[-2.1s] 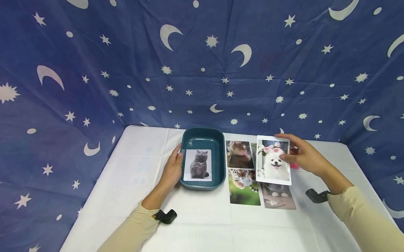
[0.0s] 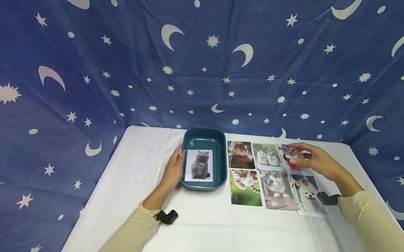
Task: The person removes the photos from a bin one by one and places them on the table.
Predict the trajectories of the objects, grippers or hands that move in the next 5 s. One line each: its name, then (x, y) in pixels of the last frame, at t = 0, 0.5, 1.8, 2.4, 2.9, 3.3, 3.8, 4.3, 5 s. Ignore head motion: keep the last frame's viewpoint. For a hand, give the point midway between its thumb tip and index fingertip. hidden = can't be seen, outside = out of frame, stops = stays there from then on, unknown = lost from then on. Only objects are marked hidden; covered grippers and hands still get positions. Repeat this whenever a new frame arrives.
gray cat photo: (199, 165) (199, 165) (199, 166) (199, 167) (200, 167) (243, 159) (319, 165) (326, 174) (325, 176)
right hand: (288, 153) (226, 135) (194, 149) (199, 157) (200, 157) (244, 149) (317, 155) (321, 164) (323, 166)

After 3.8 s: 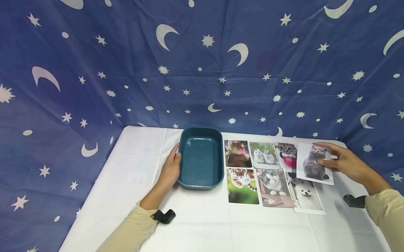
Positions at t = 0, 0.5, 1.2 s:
gray cat photo: (314, 163) (322, 172) (321, 173)
right hand: (312, 153) (317, 162) (319, 164)

